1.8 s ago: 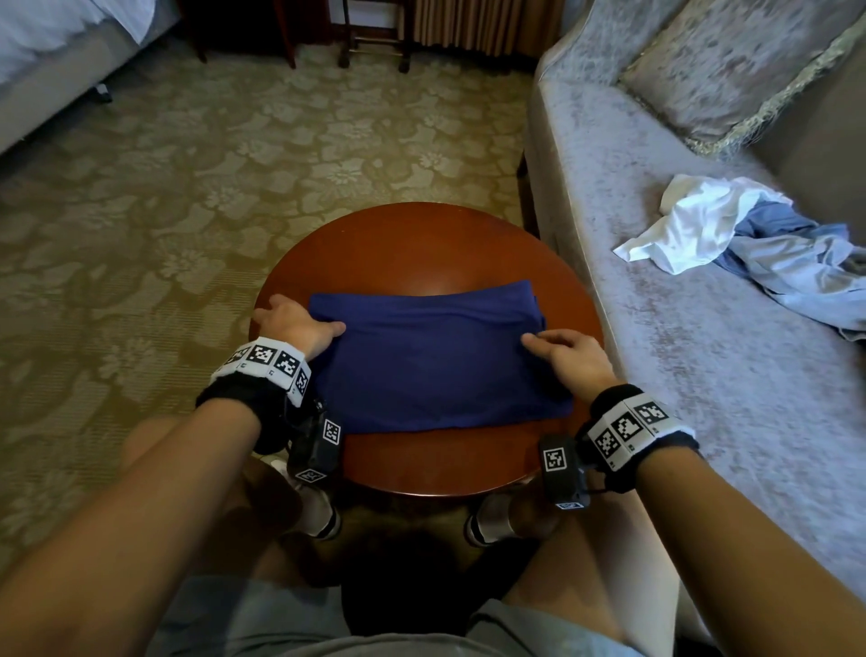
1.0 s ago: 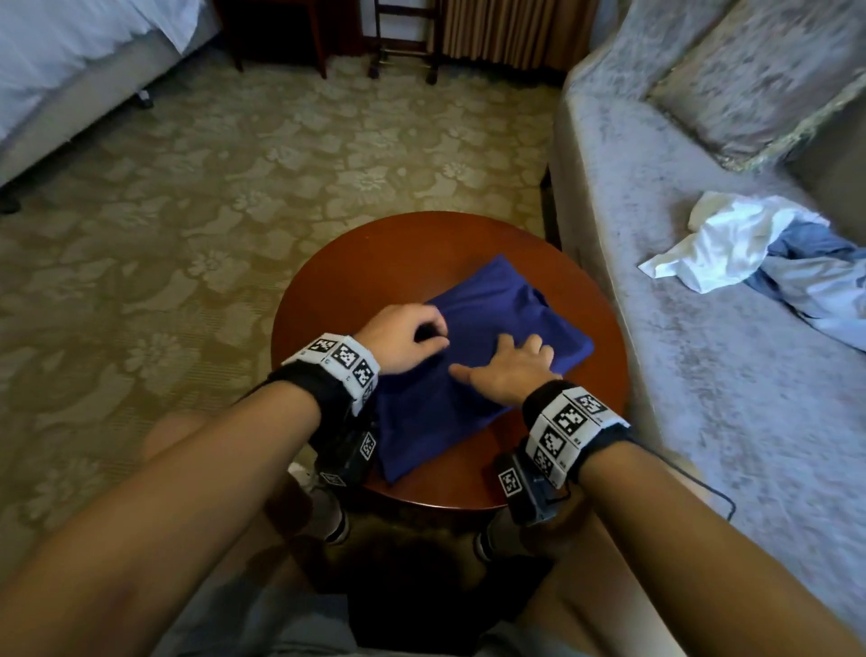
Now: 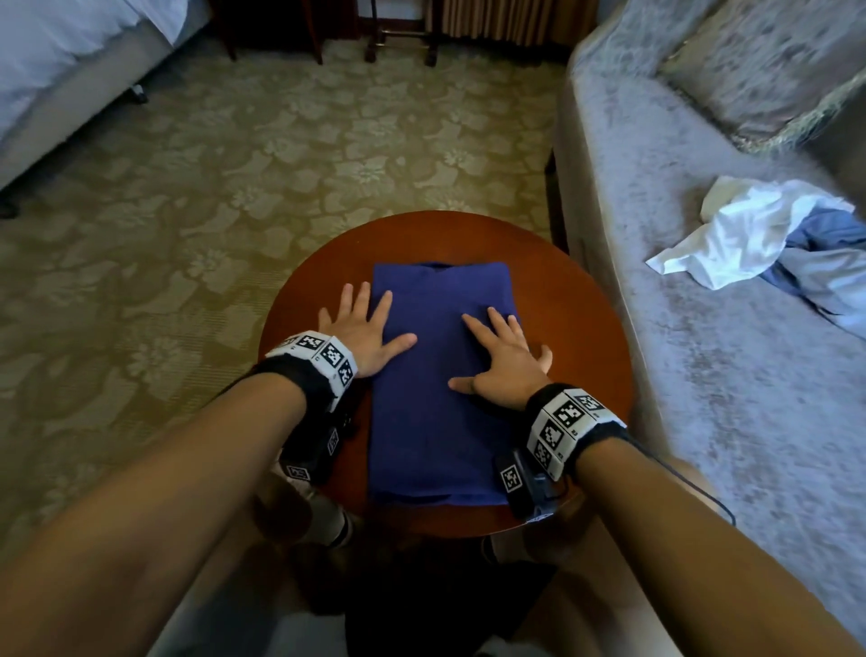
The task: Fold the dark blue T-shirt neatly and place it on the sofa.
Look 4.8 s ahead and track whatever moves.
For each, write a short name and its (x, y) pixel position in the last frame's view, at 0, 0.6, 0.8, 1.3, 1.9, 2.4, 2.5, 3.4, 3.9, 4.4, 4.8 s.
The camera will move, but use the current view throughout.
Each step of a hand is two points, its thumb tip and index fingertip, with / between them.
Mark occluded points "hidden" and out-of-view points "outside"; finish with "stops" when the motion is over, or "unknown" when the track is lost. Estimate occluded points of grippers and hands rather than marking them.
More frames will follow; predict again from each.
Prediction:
dark blue T-shirt: (441, 377) (441, 377) (445, 384) (437, 405) (456, 400) (452, 381) (453, 382) (457, 387) (462, 390) (453, 403) (519, 393)
left hand: (416, 338)/(388, 294) (409, 478)/(407, 454) (396, 525)/(407, 476) (380, 481)/(376, 474) (399, 352)/(401, 362) (392, 340)/(378, 349) (396, 340)/(379, 352) (390, 313)/(357, 317) (455, 390)/(433, 335) (398, 350)/(374, 368) (463, 332)/(438, 354)
right hand: (448, 381)/(464, 315) (528, 468)/(514, 448) (542, 512)/(501, 468) (518, 492)/(507, 479) (502, 382)/(509, 386) (510, 352)/(523, 356) (520, 353)/(525, 362) (542, 328)/(561, 344) (510, 396)/(519, 359) (511, 374)/(529, 390) (613, 378)/(616, 394)

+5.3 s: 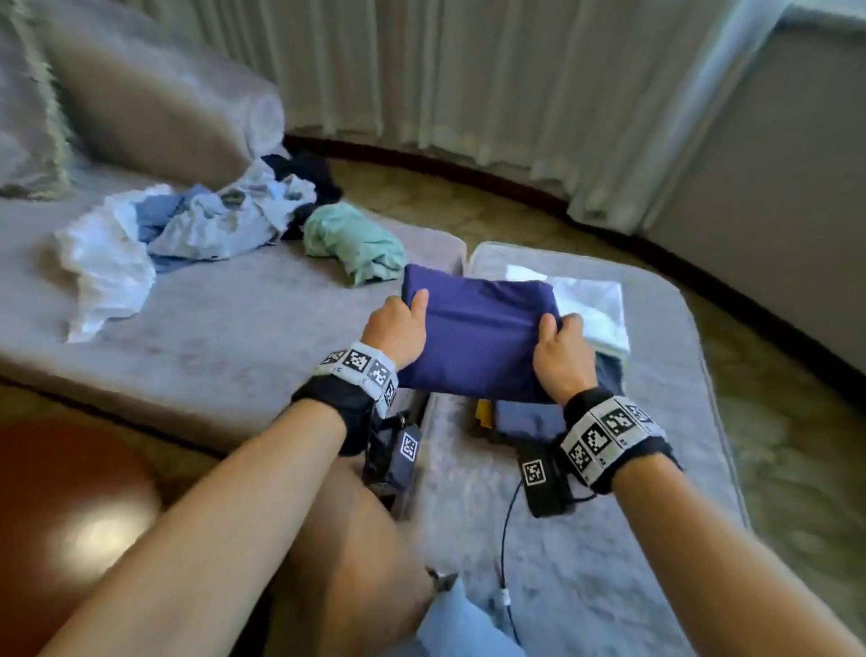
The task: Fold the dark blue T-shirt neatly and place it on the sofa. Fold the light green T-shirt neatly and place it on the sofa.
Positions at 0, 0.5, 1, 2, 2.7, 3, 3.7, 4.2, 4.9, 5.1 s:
dark blue T-shirt: (478, 333) (561, 401) (555, 393) hidden hidden hidden hidden hidden hidden hidden
light green printed T-shirt: (355, 241) (355, 241) (355, 241) (355, 241) (236, 294) (8, 425) outside outside outside outside
left hand: (420, 291)/(399, 316) (520, 358)/(499, 375) (515, 351)/(479, 363) (263, 283)/(266, 297) (156, 263)/(172, 264) outside outside outside outside outside
right hand: (549, 317)/(551, 330) (617, 394)/(619, 409) (618, 382)/(638, 399) (346, 263)/(331, 229) (189, 212)/(202, 238) outside outside outside outside outside

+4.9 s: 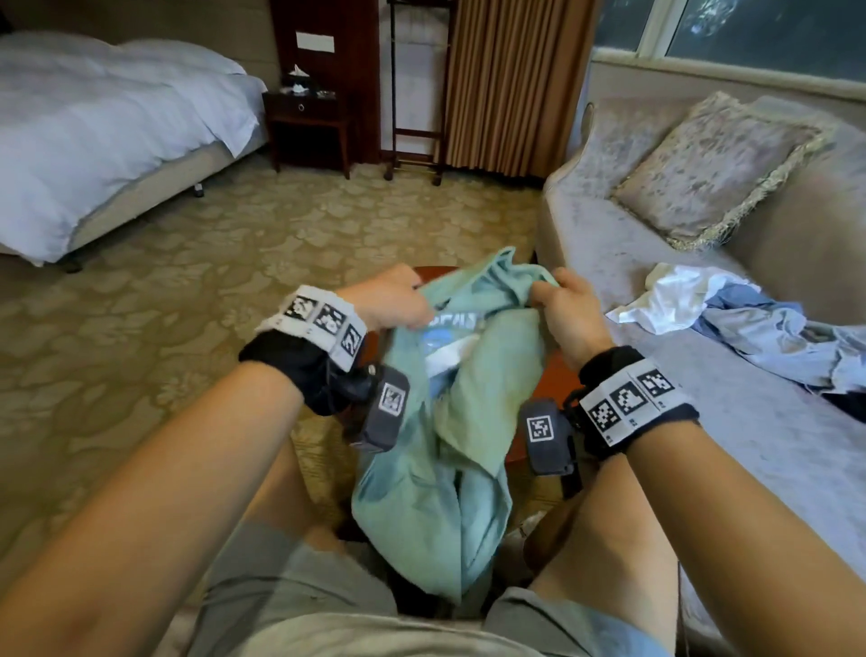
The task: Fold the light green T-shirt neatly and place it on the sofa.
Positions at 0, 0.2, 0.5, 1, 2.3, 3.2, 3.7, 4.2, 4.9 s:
light green printed T-shirt: (453, 413) (460, 434) (459, 401) (458, 376) (456, 413) (456, 366) (455, 363) (447, 365) (454, 388)
left hand: (418, 321)/(425, 315) (369, 333)/(375, 341) (411, 304)/(399, 308) (355, 245)/(354, 253) (431, 384)/(388, 339) (426, 284)/(412, 263) (456, 317)/(431, 298) (442, 343)/(414, 318) (443, 361)/(419, 332)
right hand: (523, 297)/(530, 294) (576, 336)/(558, 318) (554, 337)/(538, 331) (595, 278)/(592, 290) (492, 395)/(506, 352) (527, 291)/(530, 280) (546, 317)/(556, 292) (527, 340)/(540, 324) (481, 370)/(494, 343)

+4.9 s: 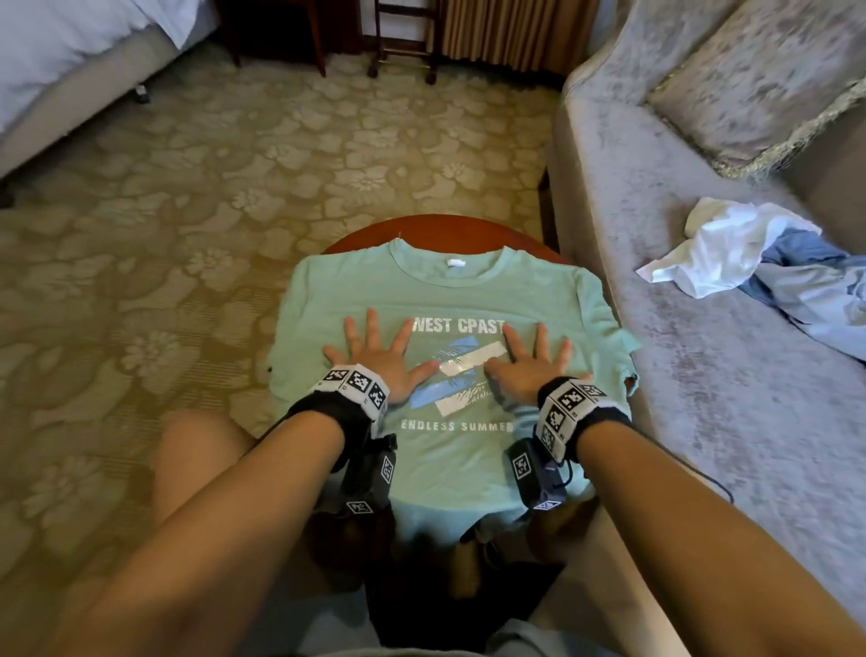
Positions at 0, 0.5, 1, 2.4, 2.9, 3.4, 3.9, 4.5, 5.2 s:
light green printed T-shirt: (453, 393) (446, 390) (451, 389) (454, 388) (461, 388) (477, 381) (449, 390) (445, 388) (442, 388)
left hand: (439, 362)/(407, 318) (400, 359)/(373, 315) (267, 328)/(275, 343) (461, 324)/(448, 314) (540, 371)/(513, 315) (539, 373)/(513, 315) (423, 327)/(413, 321) (439, 315)/(417, 303) (455, 348)/(419, 305)
right hand: (487, 369)/(503, 328) (391, 348)/(416, 307) (361, 338)/(380, 300) (550, 319)/(540, 305) (600, 332)/(595, 346) (620, 318)/(633, 310) (514, 325)/(501, 322) (486, 335)/(482, 319) (447, 351)/(466, 318)

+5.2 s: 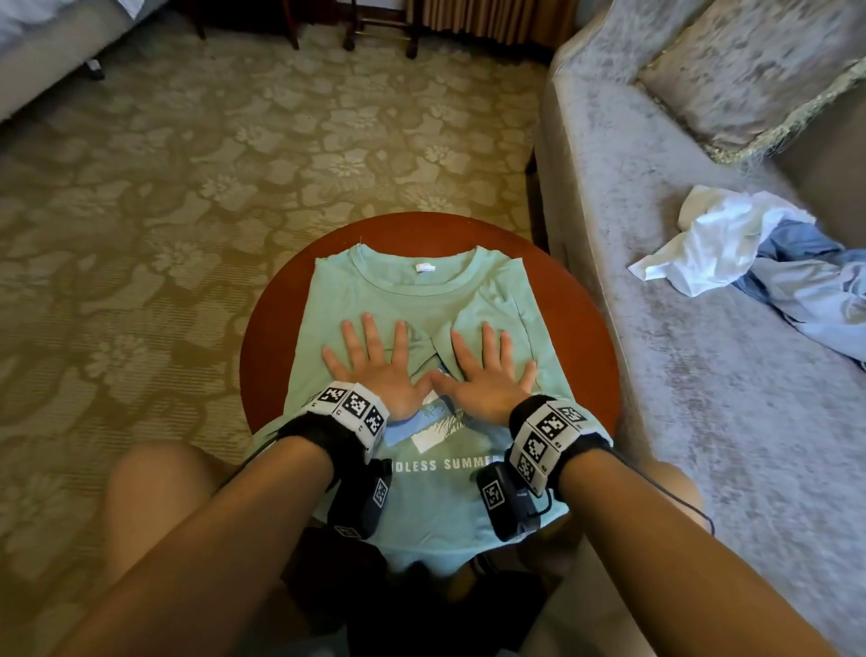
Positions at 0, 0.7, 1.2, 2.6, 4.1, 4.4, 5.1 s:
light green printed T-shirt: (426, 409) (445, 340) (441, 353) (442, 360) (455, 412) (454, 401) (448, 365)
left hand: (439, 367)/(399, 318) (442, 258)/(407, 226) (427, 304)/(409, 286) (301, 396)/(285, 392) (379, 503)/(355, 515) (327, 507)/(313, 481) (554, 411)/(550, 378)
right hand: (430, 371)/(450, 332) (432, 259)/(453, 236) (469, 301)/(476, 282) (402, 364)/(416, 326) (333, 457)/(335, 474) (359, 511)/(363, 506) (607, 449)/(605, 448)

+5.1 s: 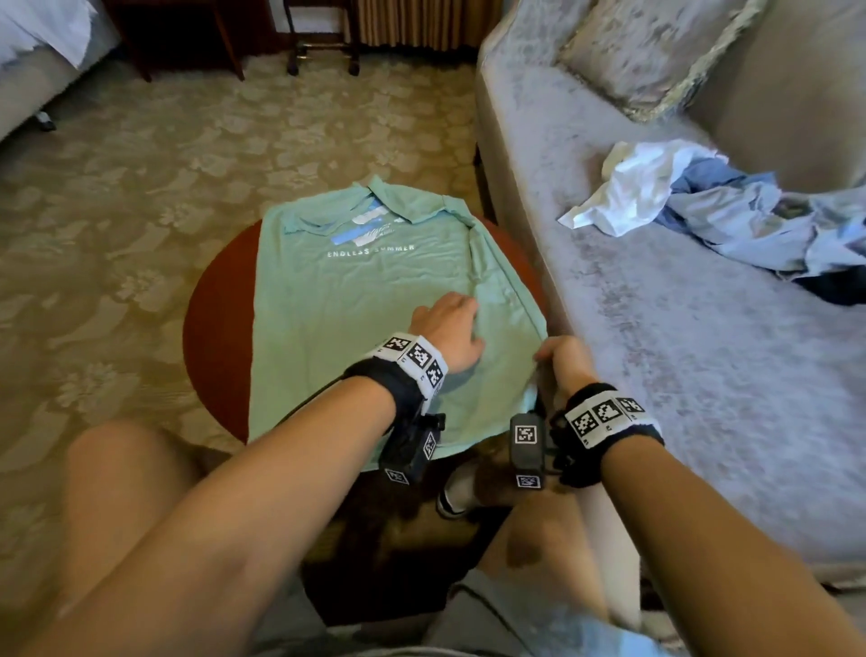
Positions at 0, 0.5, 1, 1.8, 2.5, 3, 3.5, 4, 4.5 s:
light green printed T-shirt: (379, 309) (377, 310) (372, 314) (371, 319) (375, 320) (384, 320) (378, 329) (385, 314) (383, 295)
left hand: (481, 335)/(476, 309) (494, 349)/(488, 328) (514, 351)/(502, 373) (508, 373)/(504, 374) (509, 412)/(510, 404) (341, 330)/(321, 318) (290, 328)/(278, 338) (284, 182)/(263, 187) (297, 167)/(285, 158)
right hand: (534, 363)/(529, 360) (514, 333)/(515, 323) (499, 410)/(513, 394) (546, 411)/(526, 380) (549, 401)/(552, 395) (458, 348)/(470, 314) (461, 307)/(480, 329) (447, 175)/(465, 188) (453, 147)/(454, 138)

